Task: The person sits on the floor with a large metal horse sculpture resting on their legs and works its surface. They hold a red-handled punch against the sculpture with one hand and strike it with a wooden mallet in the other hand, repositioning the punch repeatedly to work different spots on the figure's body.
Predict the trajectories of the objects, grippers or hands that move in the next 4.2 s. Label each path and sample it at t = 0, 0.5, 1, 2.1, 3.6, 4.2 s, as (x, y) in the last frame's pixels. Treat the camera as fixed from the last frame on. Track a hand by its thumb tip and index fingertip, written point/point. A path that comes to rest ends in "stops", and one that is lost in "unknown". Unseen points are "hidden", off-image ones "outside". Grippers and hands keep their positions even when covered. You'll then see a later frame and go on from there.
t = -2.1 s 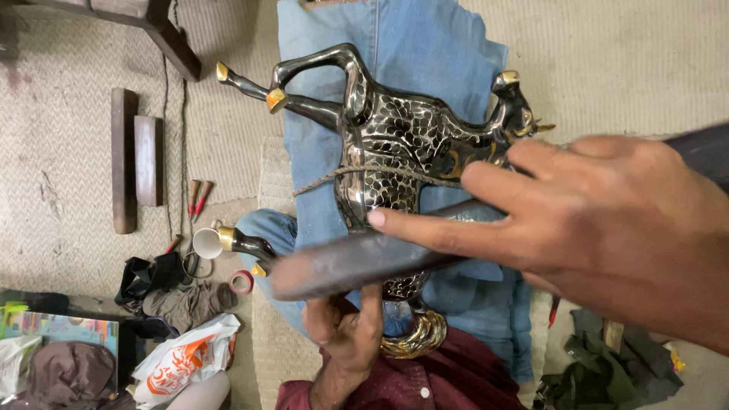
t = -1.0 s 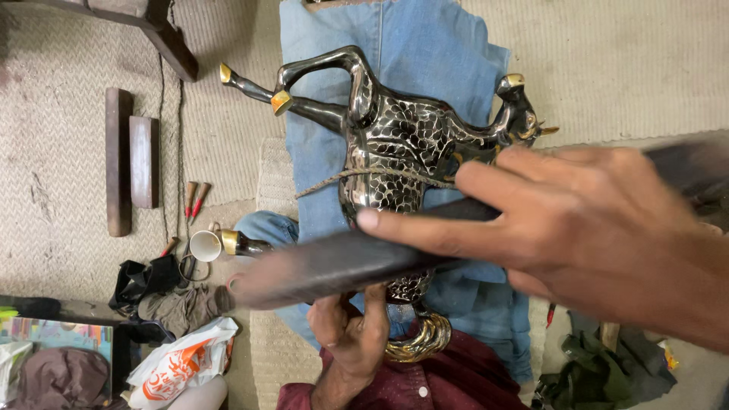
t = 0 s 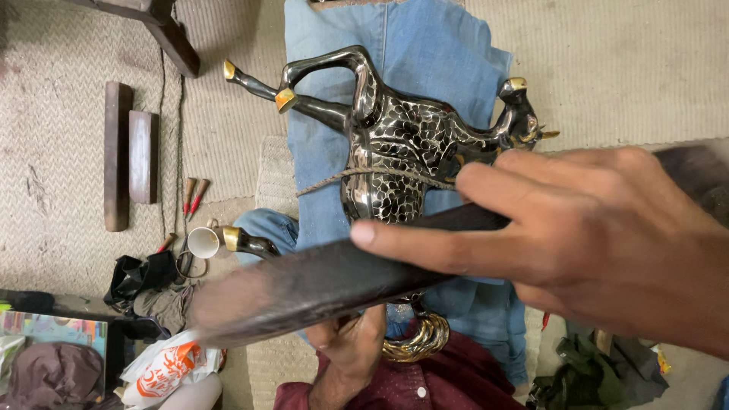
dark wooden mallet: (444, 251) (452, 213) (451, 213) (450, 204) (446, 203) (472, 195)
left hand: (381, 284)/(335, 287) (370, 264)/(342, 254) (371, 270)/(339, 263) (368, 265)/(323, 256) (372, 262)/(338, 252) (360, 268)/(328, 241)
right hand: (502, 232)/(378, 231) (512, 201)/(391, 201) (508, 208)/(380, 197) (506, 191)/(379, 182) (504, 194)/(385, 183) (518, 197)/(418, 170)

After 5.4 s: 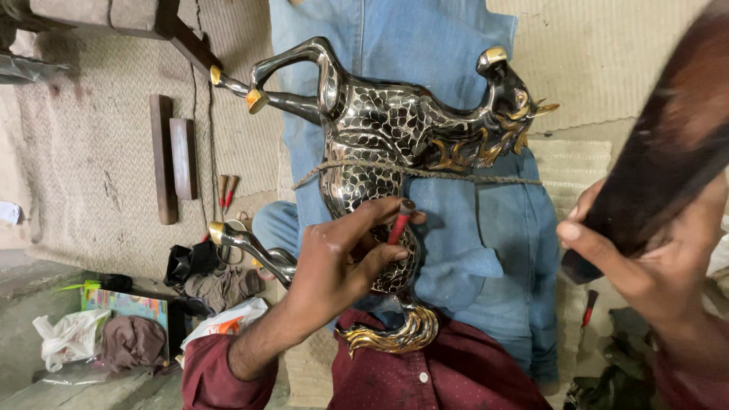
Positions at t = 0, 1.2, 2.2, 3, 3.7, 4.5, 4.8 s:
dark wooden mallet: (655, 154) (523, 137) (520, 162) (536, 159) (601, 249) (481, 276) (453, 296)
red-handled punch: (398, 228) (404, 226) (410, 226) (416, 227) (396, 254) hidden hidden
left hand: (401, 254)/(399, 201) (405, 246)/(401, 200) (409, 251)/(407, 206) (412, 251)/(420, 205) (401, 265)/(398, 232) (375, 265)/(368, 246) (388, 283)/(374, 258)
right hand: (566, 222)/(609, 175) (538, 233)/(522, 148) (548, 236)/(527, 150) (551, 234)/(540, 168) (515, 266)/(536, 261) (531, 311)/(555, 289) (541, 293)/(499, 296)

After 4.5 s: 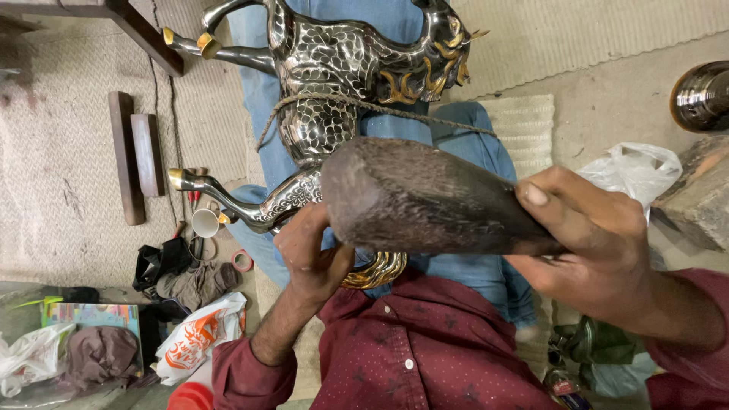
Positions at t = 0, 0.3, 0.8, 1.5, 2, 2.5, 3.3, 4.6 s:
dark wooden mallet: (444, 205) (422, 230) (427, 208) (403, 194) (405, 185) (407, 179) (501, 105) (496, 161)
red-handled punch: hidden hidden hidden hidden hidden hidden (368, 218) (265, 286)
left hand: (350, 233)/(340, 211) (364, 249)/(347, 221) (345, 226)/(329, 203) (348, 228)/(339, 213) (353, 215)/(344, 205) (356, 216)/(348, 203) (364, 222)/(362, 199) (276, 286)/(256, 269)
right hand: (497, 240)/(507, 186) (503, 220)/(461, 213) (508, 204)/(454, 188) (504, 187)/(437, 166) (512, 191)/(440, 140) (508, 183)/(441, 144) (518, 201)/(525, 116) (563, 258)/(578, 243)

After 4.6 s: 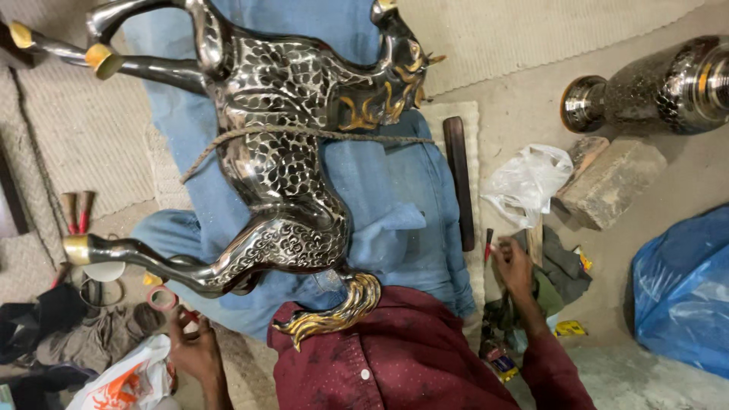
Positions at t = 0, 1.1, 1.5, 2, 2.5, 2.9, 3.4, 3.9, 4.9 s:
dark wooden mallet: (459, 182) (459, 182) (459, 182) (459, 182) (459, 182) (451, 186) (457, 179) (461, 178) (474, 182)
red-handled punch: (189, 315) (218, 332) (228, 355) (196, 342) (217, 335) (195, 346) (162, 354) (211, 349) (236, 346)
red-handled punch: (487, 247) (406, 211) (522, 157) hidden hidden hidden hidden (498, 231) (498, 231)
left hand: (204, 312)/(175, 298) (240, 320)/(209, 302) (261, 320)/(236, 306) (263, 289)/(218, 283) (264, 293)/(235, 280) (193, 324)/(197, 323) (228, 319)/(171, 295) (220, 325)/(204, 321) (197, 298)/(192, 291)
right hand: (483, 240)/(493, 225) (431, 195)/(437, 157) (530, 141)/(535, 126) (474, 224)/(475, 195) (472, 194)/(470, 170) (471, 200)/(477, 179) (464, 195)/(475, 158) (459, 194)/(473, 160) (460, 190)/(470, 160)

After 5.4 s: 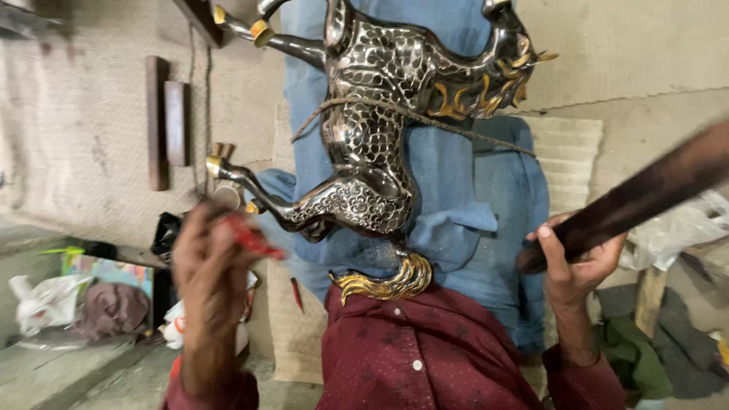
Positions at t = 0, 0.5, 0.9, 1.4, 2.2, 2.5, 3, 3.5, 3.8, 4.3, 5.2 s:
dark wooden mallet: (632, 196) (601, 265) (565, 222) (565, 225) (586, 229) (482, 223) (489, 221) (560, 198) (483, 219) (537, 214) (543, 205)
red-handled punch: (245, 233) (355, 184) (374, 178) (397, 211) (404, 212) (396, 219) (404, 221) (419, 216) (404, 224) (422, 219) (421, 215)
left hand: (224, 232)/(230, 204) (361, 212)/(361, 153) (383, 208)/(382, 152) (409, 228)/(426, 196) (389, 225)/(423, 193) (386, 229)/(414, 203) (383, 230)/(427, 198) (382, 233)/(426, 200) (387, 235)/(422, 206) (391, 233)/(433, 202) (394, 233)/(439, 192)
right hand: (547, 231)/(608, 201) (496, 243)/(533, 227) (495, 266)/(524, 234) (496, 275)/(520, 264) (524, 264)/(577, 236) (516, 256)/(522, 229) (525, 261)/(533, 229) (520, 253)/(529, 225) (521, 248)/(540, 220) (519, 248)/(545, 208) (516, 252)/(537, 223)

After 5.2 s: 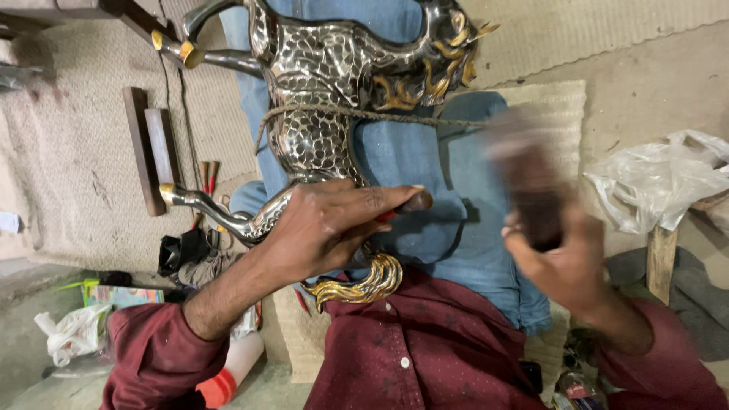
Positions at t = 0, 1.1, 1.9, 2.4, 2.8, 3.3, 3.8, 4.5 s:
dark wooden mallet: (526, 182) (543, 158) (459, 204) (484, 192) (474, 201) (553, 178) (475, 207) (481, 206)
red-handled punch: (396, 211) (383, 212) (377, 217) (384, 213) (384, 217) (395, 218) stops
left hand: (374, 231)/(409, 186) (375, 228)/(400, 191) (375, 231)/(390, 200) (375, 231)/(399, 190) (379, 234)/(404, 192) (375, 237)/(411, 196) (387, 237)/(421, 201) (399, 238)/(420, 200)
right hand: (509, 233)/(526, 201) (513, 229)/(511, 192) (501, 221)/(511, 168) (502, 234)/(506, 188) (502, 233)/(507, 180) (502, 234)/(515, 197) (499, 228)/(511, 198) (513, 227)/(529, 197)

